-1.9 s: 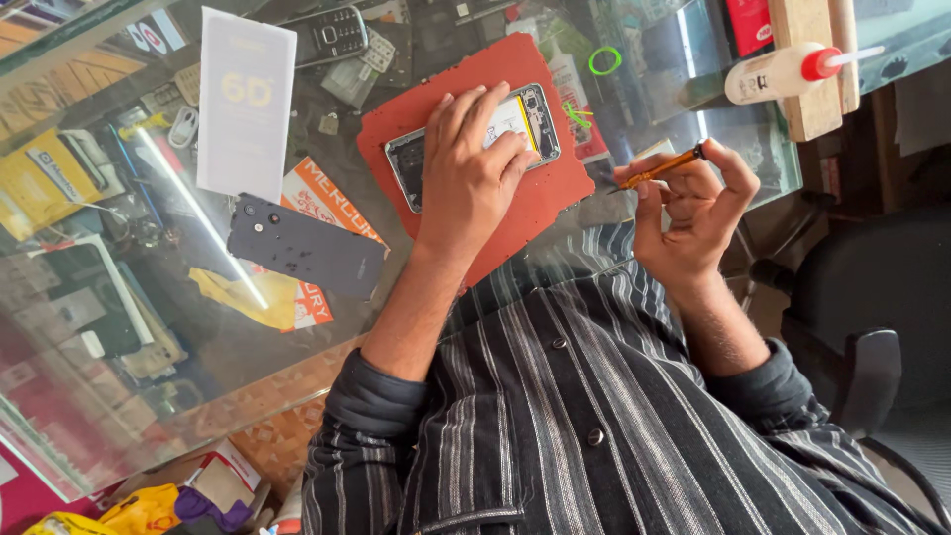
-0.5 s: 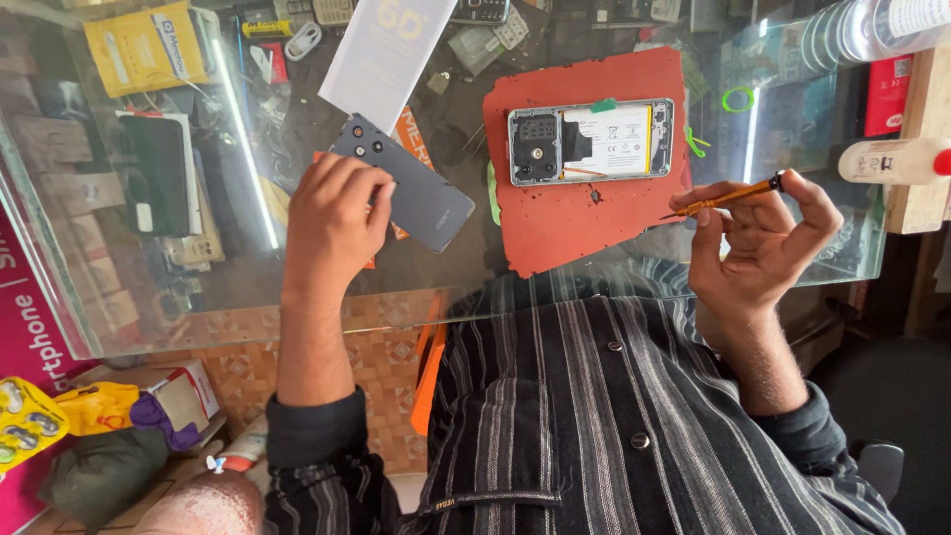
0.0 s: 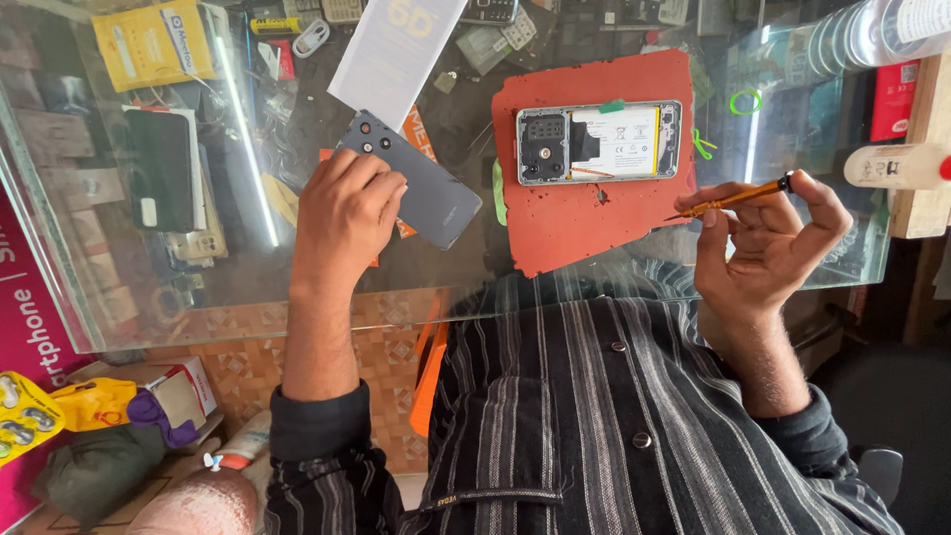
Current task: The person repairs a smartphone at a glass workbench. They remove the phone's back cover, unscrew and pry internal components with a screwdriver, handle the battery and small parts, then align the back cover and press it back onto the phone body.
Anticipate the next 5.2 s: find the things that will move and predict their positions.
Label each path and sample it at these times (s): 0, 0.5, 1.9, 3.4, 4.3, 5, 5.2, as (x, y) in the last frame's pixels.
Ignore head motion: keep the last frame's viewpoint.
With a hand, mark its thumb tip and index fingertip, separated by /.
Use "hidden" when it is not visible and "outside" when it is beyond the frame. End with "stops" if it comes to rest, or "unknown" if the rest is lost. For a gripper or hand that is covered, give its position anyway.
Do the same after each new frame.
orange precision screwdriver: (734, 199) (713, 191) (698, 176) (683, 179) (685, 170) (694, 162) (700, 201)
tiny black screw: hidden hidden hidden hidden hidden (475, 190) (550, 214)
left hand: (399, 189)/(397, 185) (412, 173)/(408, 162) (635, 179)/(640, 152) (356, 165)/(354, 149) (379, 181)/(372, 182) (465, 192)/(436, 180) (542, 217)/(505, 203)
right hand: (714, 207)/(786, 184) (697, 199)/(765, 169) (692, 179)/(742, 171) (656, 173)/(713, 172) (665, 175)/(716, 167) (671, 169)/(725, 162) (670, 205)/(738, 205)

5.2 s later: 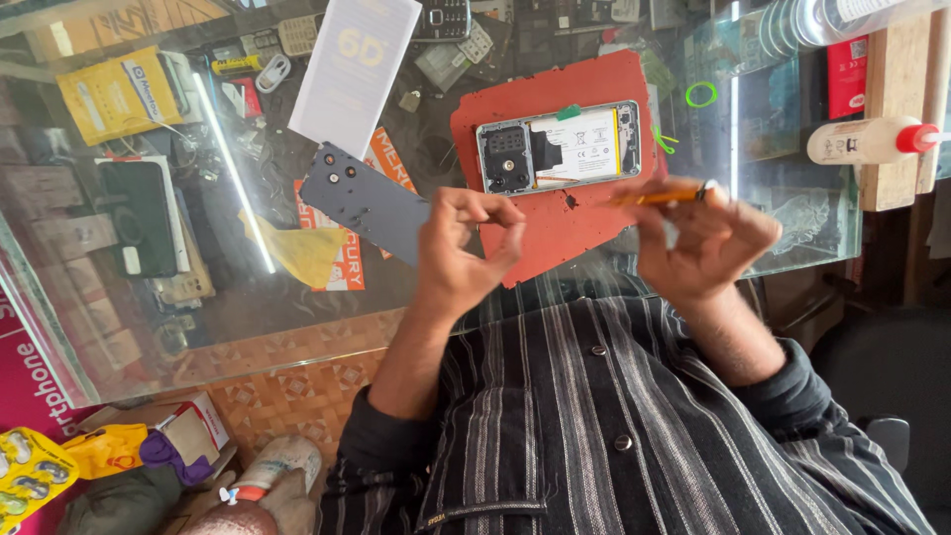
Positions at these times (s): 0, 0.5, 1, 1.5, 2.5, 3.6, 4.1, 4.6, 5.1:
orange precision screwdriver: (669, 195) (617, 242) (658, 135) (657, 116) (652, 129) (646, 115) (721, 127) (737, 137) (720, 168)
tiny black screw: (525, 221) (566, 233) (618, 141) (616, 129) hidden hidden hidden hidden hidden
left hand: (518, 225)/(479, 215) (561, 236)/(522, 219) (590, 158)/(585, 122) (579, 150)/(596, 109) (600, 174)/(599, 142) (605, 171)/(602, 138) (384, 196)/(381, 187) (364, 214)/(360, 216) (419, 214)/(396, 216)
right hand: (641, 201)/(704, 196) (601, 243)/(662, 239) (650, 144)/(689, 133) (647, 120)/(690, 104) (615, 122)/(672, 110) (619, 135)/(675, 114) (681, 129)/(763, 122) (696, 138)/(785, 133) (679, 171)/(774, 164)

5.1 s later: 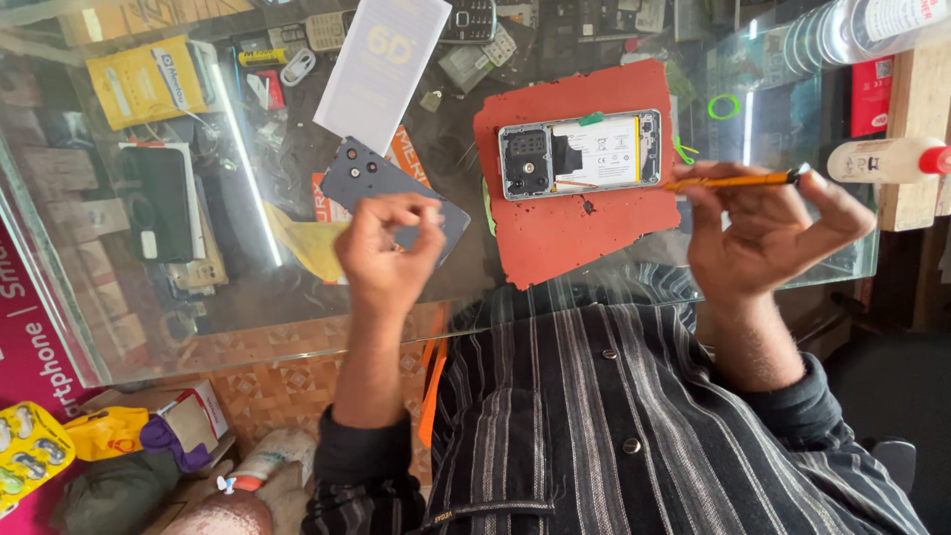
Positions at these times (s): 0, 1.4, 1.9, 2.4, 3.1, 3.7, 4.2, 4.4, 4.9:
orange precision screwdriver: (739, 180) (673, 183) (686, 179) (688, 174) (671, 178) (680, 173) (700, 183) (692, 215) (667, 224)
tiny black screw: (440, 213) (632, 185) hidden hidden hidden hidden hidden hidden hidden
tiny black screw: hidden hidden hidden hidden hidden (470, 195) (599, 208) (617, 212) (620, 209)
left hand: (435, 212)/(413, 213) (605, 180)/(634, 153) (490, 176)/(508, 159) (370, 199)/(368, 189) (372, 185)/(366, 192) (458, 189)/(425, 177) (596, 212)/(564, 194) (612, 218)/(580, 195) (614, 212)/(583, 191)
right hand: (696, 181)/(794, 177) (670, 188)/(708, 187) (649, 186)/(714, 174) (658, 180)/(723, 173) (657, 185)/(703, 176) (658, 178)/(708, 164) (672, 186)/(744, 179) (666, 218)/(749, 217) (649, 221)/(709, 233)

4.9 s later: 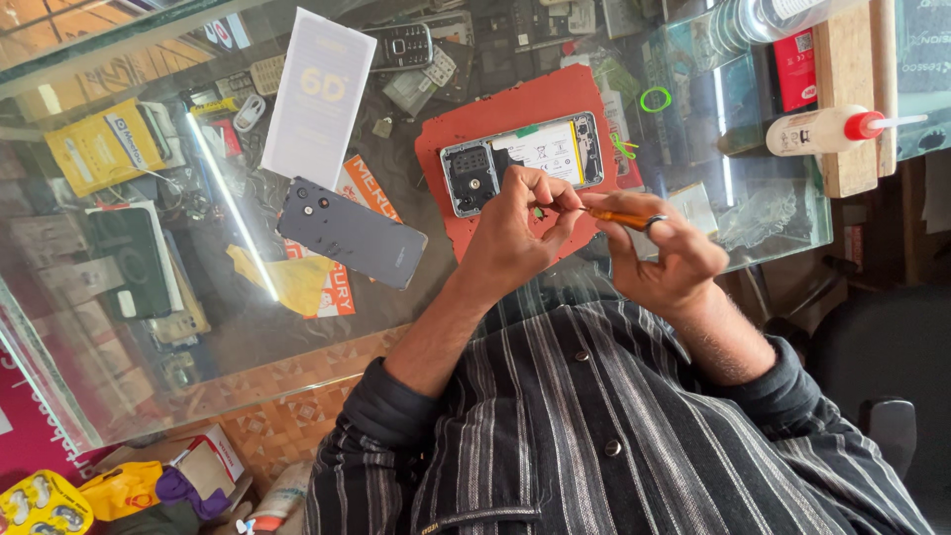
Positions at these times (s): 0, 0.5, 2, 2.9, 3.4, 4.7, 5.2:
orange precision screwdriver: (623, 218) (621, 102) (624, 90) (635, 94) (628, 89) (625, 165) (624, 145)
tiny black screw: (581, 208) (589, 117) hidden hidden hidden hidden hidden
tiny black screw: hidden hidden hidden (392, 264) (528, 216) (590, 180) (588, 153)
left hand: (576, 211)/(543, 195) (563, 138)/(564, 96) (332, 252)/(324, 246) (377, 252)/(365, 249) (522, 219)/(484, 210) (584, 185)/(546, 165) (565, 168)/(567, 136)
right hand: (607, 217)/(660, 224) (620, 112)/(651, 95) (605, 110)/(655, 73) (608, 100)/(661, 75) (610, 98)/(652, 67) (620, 177)/(660, 166) (621, 156)/(657, 140)

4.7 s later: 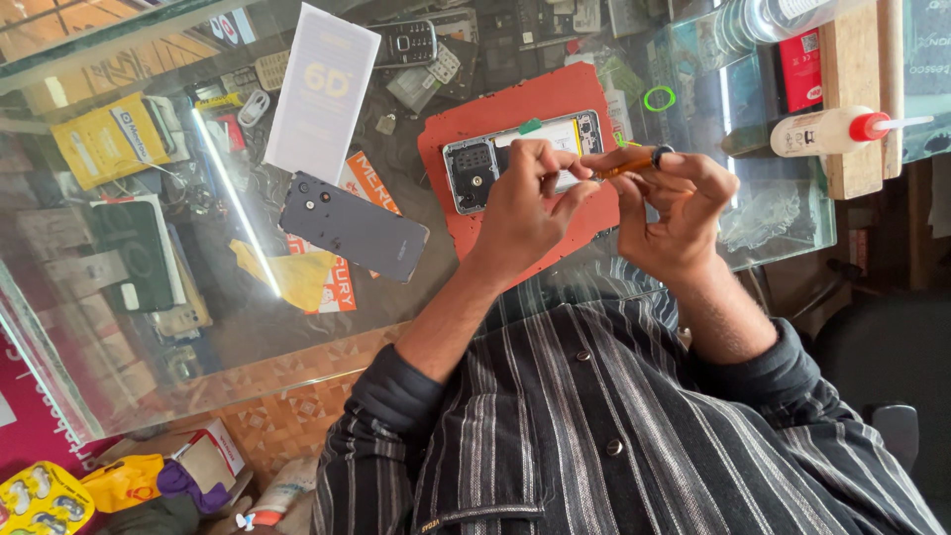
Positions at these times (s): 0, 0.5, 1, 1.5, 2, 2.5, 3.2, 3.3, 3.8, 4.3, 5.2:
orange precision screwdriver: (629, 163) (627, 144) (618, 140) (623, 140) (629, 131) (630, 129) (568, 238) (566, 237) (536, 245) (643, 122) (646, 117)
tiny black screw: (593, 178) (591, 151) hidden hidden hidden hidden hidden hidden hidden hidden hidden
tiny black screw: hidden hidden hidden hidden hidden (354, 239) (517, 239) (520, 239) (516, 223) (608, 132) hidden
left hand: (587, 183)/(549, 163) (568, 166)/(570, 134) (530, 170)/(520, 141) (311, 238)/(307, 228) (343, 242)/(337, 239) (341, 235)/(330, 236) (511, 244)/(473, 241) (514, 245)/(478, 240) (520, 226)/(490, 219) (591, 162)/(591, 110) (439, 164)/(432, 151)
right hand: (623, 176)/(663, 165) (625, 155)/(661, 139) (605, 148)/(644, 127) (610, 146)/(650, 115) (614, 141)/(654, 112) (614, 154)/(657, 124) (552, 239)/(618, 229) (550, 244)/(612, 232) (550, 240)/(554, 249) (636, 126)/(674, 102) (615, 121)/(672, 107)

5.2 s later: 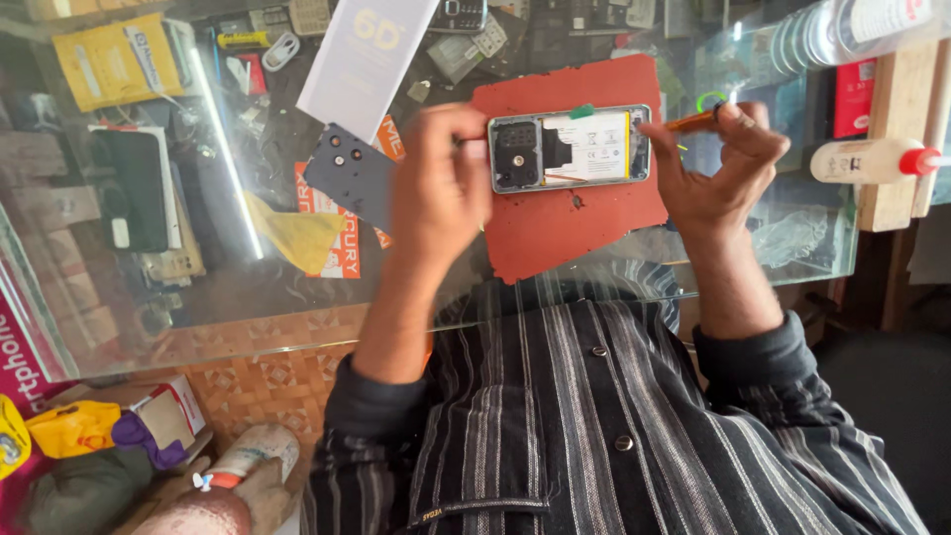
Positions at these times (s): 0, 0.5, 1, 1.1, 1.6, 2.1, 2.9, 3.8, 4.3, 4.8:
orange precision screwdriver: (688, 122) (697, 121) (691, 118) (687, 108) (687, 116) (697, 128) (590, 209) (557, 98) (551, 103) (552, 107)
tiny black screw: hidden hidden hidden hidden (463, 210) (536, 218) (553, 211) hidden hidden hidden
left hand: (472, 139)/(468, 124) (360, 211)/(353, 203) (360, 193)/(353, 197) (359, 189)/(351, 193) (456, 218)/(426, 205) (531, 221)/(496, 206) (547, 216)/(505, 205) (484, 143)/(495, 95) (344, 181)/(339, 172) (352, 222)/(347, 211)
right hand: (653, 123)/(719, 115) (655, 127)/(727, 121) (658, 122)/(723, 104) (665, 118)/(721, 97) (666, 121)/(723, 106) (666, 132)/(737, 121) (579, 216)/(630, 200) (553, 118)/(585, 81) (543, 113)/(579, 85) (544, 117)/(576, 89)

